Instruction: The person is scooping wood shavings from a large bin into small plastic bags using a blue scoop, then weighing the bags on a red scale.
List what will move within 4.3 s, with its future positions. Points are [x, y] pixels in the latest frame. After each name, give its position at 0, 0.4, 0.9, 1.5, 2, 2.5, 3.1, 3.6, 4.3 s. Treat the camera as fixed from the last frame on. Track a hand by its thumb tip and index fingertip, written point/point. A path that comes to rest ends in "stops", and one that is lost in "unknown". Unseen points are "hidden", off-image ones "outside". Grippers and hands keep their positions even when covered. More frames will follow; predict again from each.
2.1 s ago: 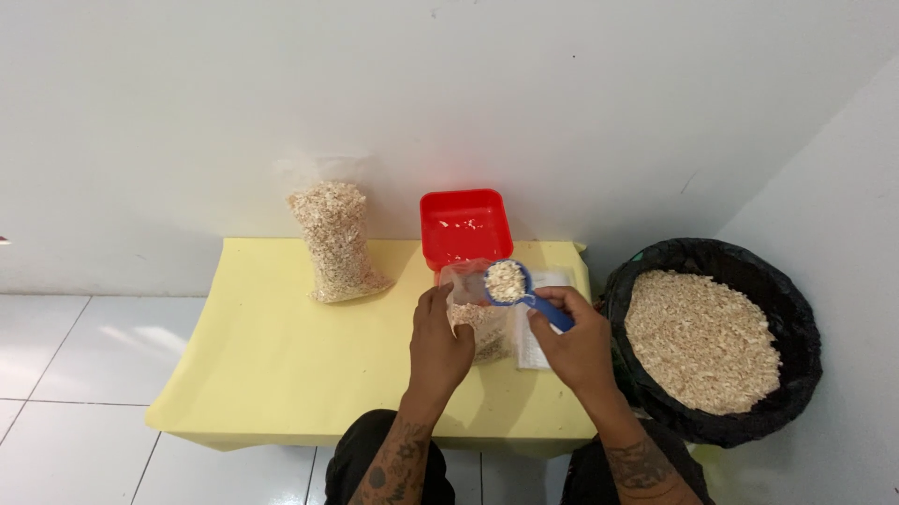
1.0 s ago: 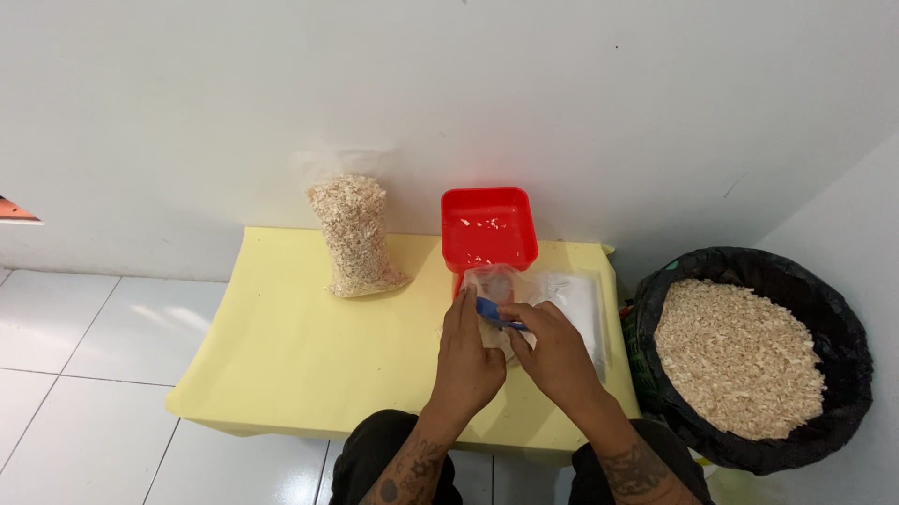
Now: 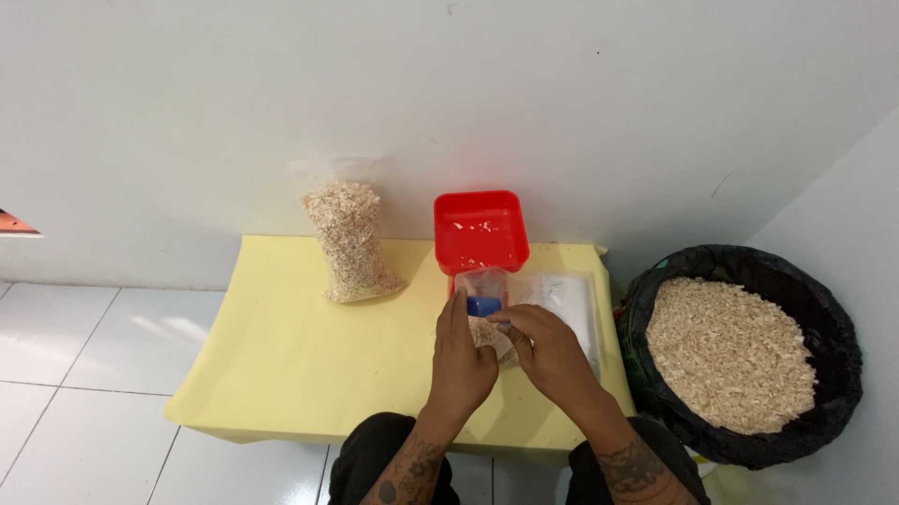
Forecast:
blue plastic scoop: [487, 309] [488, 304] [511, 290] [625, 264] [688, 287] [706, 333] [702, 350] [720, 352] [699, 342]
left hand: [480, 355]/[464, 292] [480, 354]/[462, 293] [482, 332]/[466, 283] [581, 365]/[574, 332] [602, 390]/[599, 355] [636, 366]/[623, 347] [639, 366]/[637, 343] [637, 384]/[638, 361] [636, 381]/[634, 359]
right hand: [507, 325]/[491, 319] [507, 324]/[491, 315] [542, 294]/[534, 279] [678, 278]/[669, 267] [747, 301]/[738, 288] [758, 331]/[743, 322] [746, 344]/[730, 339] [753, 349]/[742, 344] [713, 358]/[711, 341]

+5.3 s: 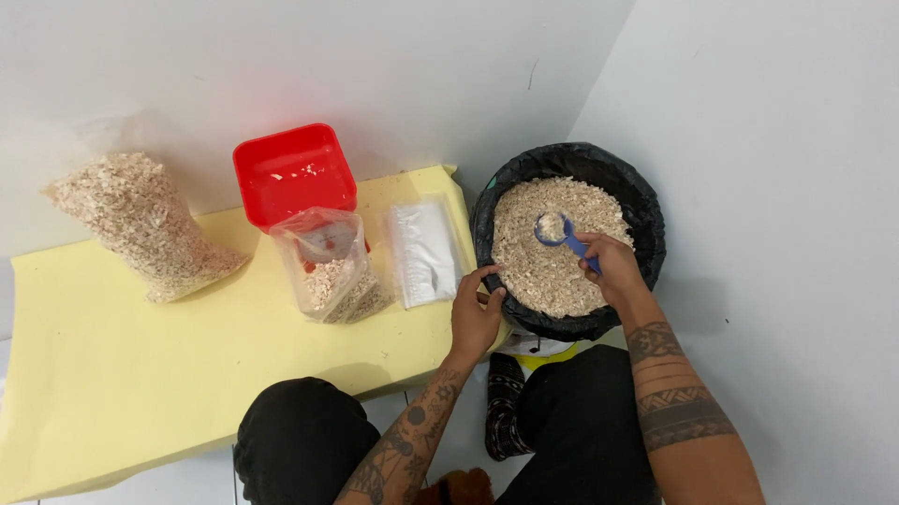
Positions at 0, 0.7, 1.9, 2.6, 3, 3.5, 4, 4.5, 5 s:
blue plastic scoop: [563, 236] [574, 229] [365, 234] [342, 263] [324, 267] [322, 261] [360, 237] [434, 206] [553, 187]
left hand: [497, 289]/[496, 267] [502, 291]/[499, 267] [323, 291]/[305, 252] [334, 308]/[297, 242] [336, 307]/[297, 242] [336, 308]/[297, 246] [334, 293]/[303, 251] [415, 323]/[406, 293] [469, 327]/[470, 305]
right hand: [587, 254]/[577, 236] [593, 246]/[591, 233] [392, 249]/[392, 235] [363, 276]/[356, 263] [353, 278]/[336, 274] [373, 274]/[342, 268] [398, 239]/[388, 229] [463, 230]/[459, 214] [567, 207]/[561, 208]

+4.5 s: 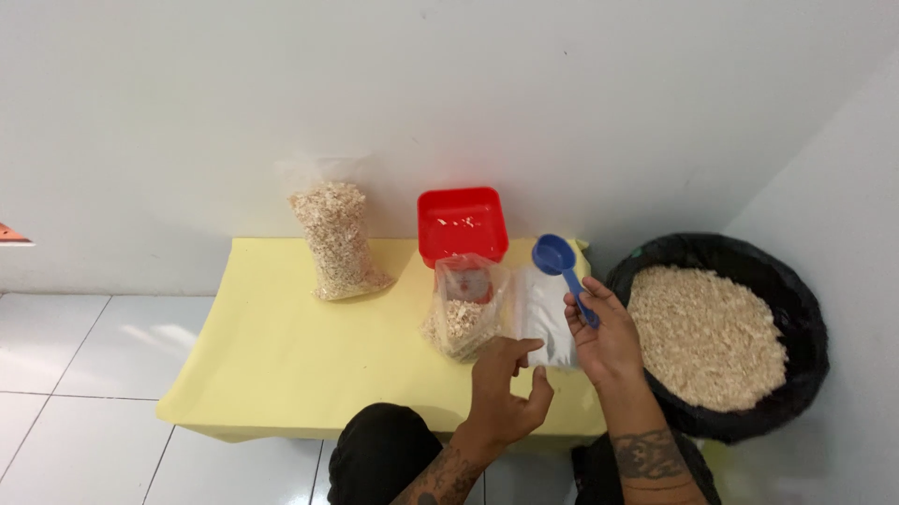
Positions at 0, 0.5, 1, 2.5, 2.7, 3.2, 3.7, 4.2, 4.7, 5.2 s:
blue plastic scoop: [563, 269] [688, 278] [705, 286] [627, 326] [665, 299] [654, 315] [662, 326] [708, 319] stops
left hand: [539, 374]/[540, 344] [579, 393]/[582, 372] [588, 397]/[592, 361] [604, 358]/[594, 332] [604, 361]/[594, 336] [611, 368]/[598, 339] [609, 367]/[597, 340] [612, 369]/[598, 342] [612, 364]/[599, 338] [614, 361]/[601, 333]
right hand: [588, 298]/[586, 282] [701, 301]/[693, 300] [722, 304]/[707, 307] [634, 344]/[639, 325] [672, 322]/[672, 316] [665, 340]/[665, 328] [679, 337]/[672, 337] [732, 333]/[744, 325] [731, 329]/[731, 323] [730, 331]/[733, 325]

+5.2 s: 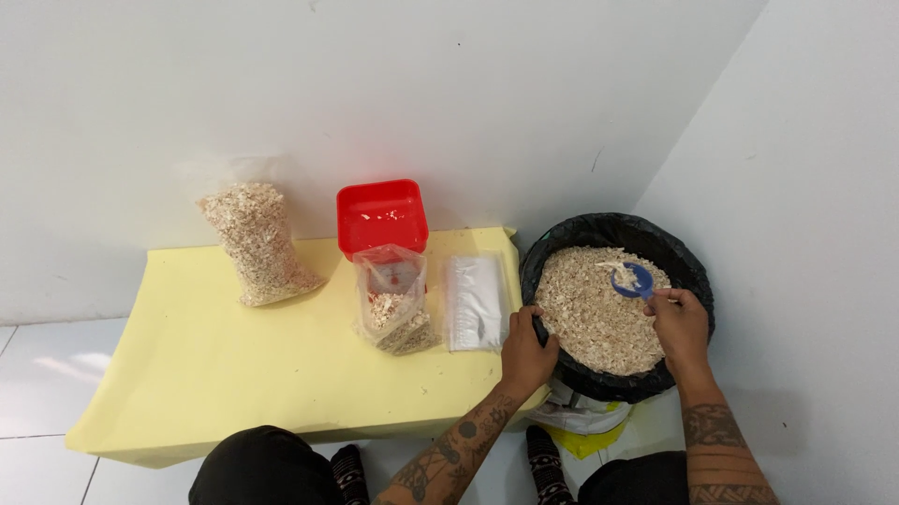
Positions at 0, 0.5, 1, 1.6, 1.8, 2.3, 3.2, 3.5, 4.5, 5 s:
blue plastic scoop: [639, 285] [633, 270] [517, 248] [420, 268] [423, 271] [422, 277] [395, 282] [389, 272] [473, 254] [639, 254]
partly filled clear plastic bag of shavings: [393, 303] [393, 303] [393, 303] [393, 303] [395, 300] [402, 300] [401, 300] [403, 300] [394, 280] [394, 280]
left hand: [553, 337]/[540, 313] [531, 324]/[527, 303] [433, 303]/[422, 272] [383, 290]/[381, 273] [389, 296]/[381, 277] [389, 305]/[373, 268] [392, 306]/[373, 269] [393, 304]/[373, 269] [400, 289]/[381, 274] [540, 342]/[540, 330]
right hand: [654, 300]/[658, 294] [650, 285]/[651, 279] [539, 266]/[535, 257] [441, 276]/[437, 267] [448, 276]/[443, 268] [443, 286]/[438, 276] [416, 282]/[406, 280] [412, 280]/[401, 280] [516, 258]/[508, 252] [663, 278]/[660, 260]

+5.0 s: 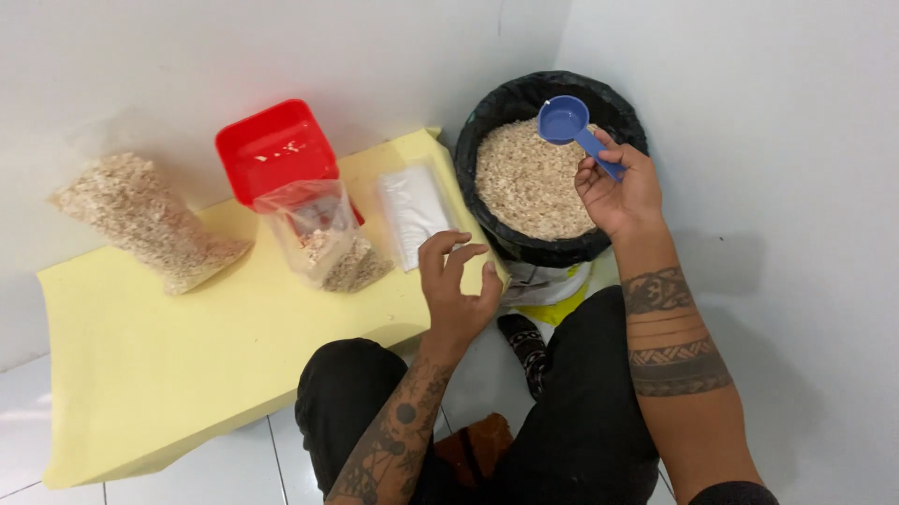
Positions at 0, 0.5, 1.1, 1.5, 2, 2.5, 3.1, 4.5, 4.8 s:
blue plastic scoop: [576, 132] [560, 178] [540, 160] [521, 175] [535, 192] [563, 157] [567, 162] [392, 194] [341, 214]
left hand: [490, 260]/[487, 248] [494, 227]/[488, 212] [500, 227]/[482, 199] [501, 229]/[483, 201] [503, 230]/[484, 201] [503, 230]/[485, 203] [506, 237]/[483, 209] [289, 255]/[279, 235] [294, 258]/[288, 236]
right hand: [605, 152]/[600, 131] [575, 188]/[576, 170] [548, 174]/[547, 158] [532, 197]/[529, 183] [547, 193]/[540, 189] [581, 165]/[576, 158] [581, 163]/[581, 163] [422, 199]/[419, 183] [368, 217]/[365, 203]

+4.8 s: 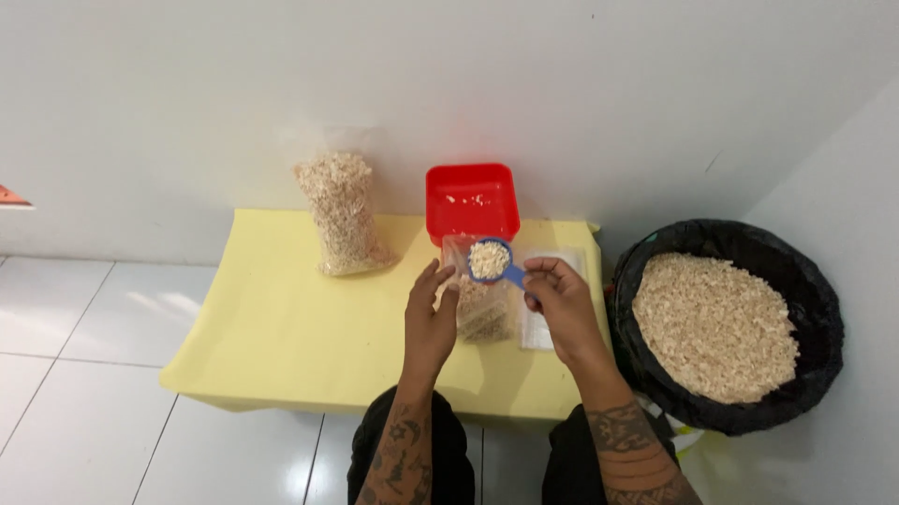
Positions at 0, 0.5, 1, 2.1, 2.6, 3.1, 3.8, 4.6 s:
blue plastic scoop: [503, 268] [493, 269] [475, 263] [477, 291] [535, 265] [664, 282] [653, 339] [663, 359]
left hand: [454, 290]/[454, 268] [453, 309]/[458, 258] [459, 312]/[450, 252] [468, 319]/[451, 264] [542, 330]/[524, 284] [559, 384]/[568, 350] [572, 383]/[582, 354] [491, 304]/[486, 289]
right hand: [526, 281]/[527, 267] [510, 291]/[507, 273] [492, 285]/[487, 273] [486, 290]/[482, 291] [595, 253]/[577, 255] [721, 286]/[704, 279] [629, 346]/[661, 321] [502, 287]/[506, 307]

